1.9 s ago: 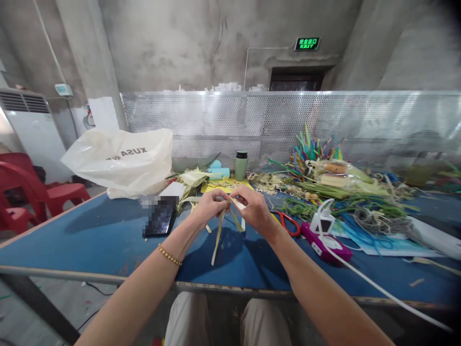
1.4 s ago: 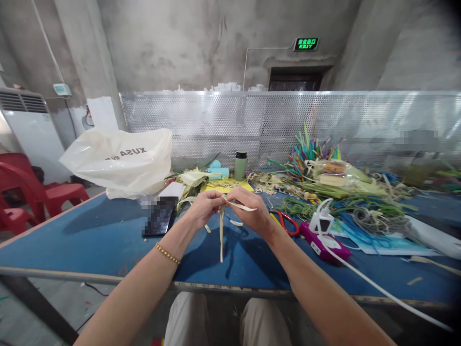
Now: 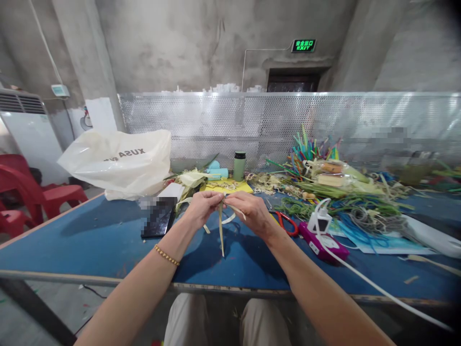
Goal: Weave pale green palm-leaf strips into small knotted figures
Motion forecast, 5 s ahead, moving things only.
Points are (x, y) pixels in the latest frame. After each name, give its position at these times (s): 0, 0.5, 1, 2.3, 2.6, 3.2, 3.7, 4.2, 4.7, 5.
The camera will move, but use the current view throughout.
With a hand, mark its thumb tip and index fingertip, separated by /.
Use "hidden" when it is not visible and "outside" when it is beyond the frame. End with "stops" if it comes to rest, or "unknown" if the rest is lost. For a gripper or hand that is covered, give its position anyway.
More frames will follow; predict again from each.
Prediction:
right hand: (229, 206)/(223, 206) (229, 207)/(221, 205) (229, 203)/(224, 201) (228, 197)/(230, 198) (229, 196)/(231, 196) (230, 195)/(233, 195) (230, 194)/(231, 196) (229, 202)/(229, 204) stops

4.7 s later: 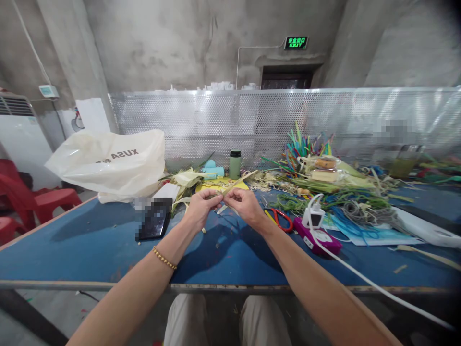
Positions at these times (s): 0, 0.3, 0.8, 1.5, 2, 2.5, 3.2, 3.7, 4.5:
left hand: (225, 197)/(221, 196) (225, 197)/(221, 198) (228, 199)/(223, 199) (227, 199)/(220, 199) (225, 199)/(217, 199) (220, 198)/(211, 195) (221, 199)/(213, 197) (220, 199)/(214, 199) (223, 200)/(217, 200)
right hand: (224, 198)/(225, 203) (224, 198)/(227, 204) (228, 190)/(229, 196) (228, 194)/(227, 190) (233, 192)/(234, 189) (246, 185)/(244, 183) (222, 206)/(217, 201) (226, 203)/(215, 201) (226, 201)/(222, 203)

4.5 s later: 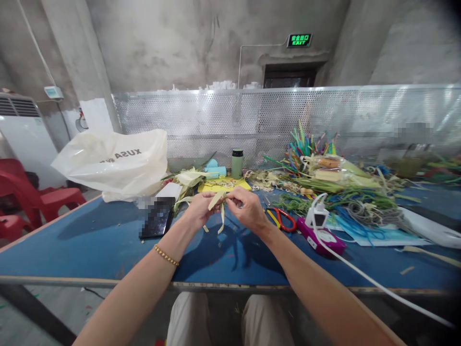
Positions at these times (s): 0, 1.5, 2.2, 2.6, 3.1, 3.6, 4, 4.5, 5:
right hand: (229, 200)/(225, 202) (229, 200)/(227, 199) (228, 200)/(226, 203) (224, 204)/(223, 208) (225, 205)/(220, 209) (225, 206)/(224, 208) (225, 209)/(222, 210) (227, 199)/(225, 200) (229, 195)/(231, 198)

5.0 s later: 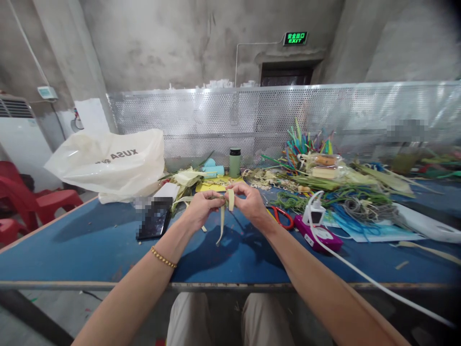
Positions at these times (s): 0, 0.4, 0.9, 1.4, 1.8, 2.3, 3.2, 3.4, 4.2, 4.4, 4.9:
left hand: (228, 202)/(223, 199) (228, 203)/(225, 195) (230, 199)/(226, 194) (231, 205)/(226, 196) (231, 207)/(229, 200) (231, 205)/(226, 209) (221, 200)/(217, 207) stops
right hand: (226, 194)/(228, 197) (227, 196)/(231, 198) (227, 195)/(233, 198) (227, 197)/(232, 200) (221, 198)/(227, 205) (223, 197)/(227, 202) (228, 204)/(229, 206) (228, 205)/(229, 208) (226, 209)/(226, 211) (225, 209)/(226, 211) (228, 205)/(221, 202)

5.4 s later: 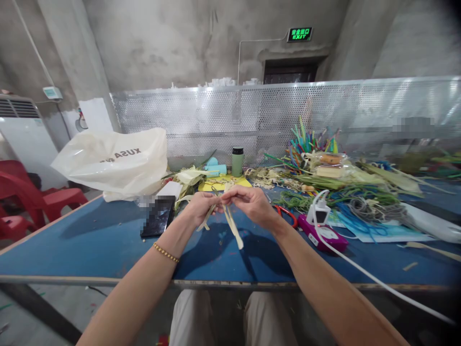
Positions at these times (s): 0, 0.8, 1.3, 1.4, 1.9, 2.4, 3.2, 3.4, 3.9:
right hand: (231, 198)/(223, 198) (228, 201)/(229, 203) (228, 203)/(235, 203) (230, 204)/(238, 204) (230, 210)/(231, 212) (232, 213)/(225, 216) (228, 214)/(233, 211) (229, 215)/(235, 213) (230, 216)/(237, 213)

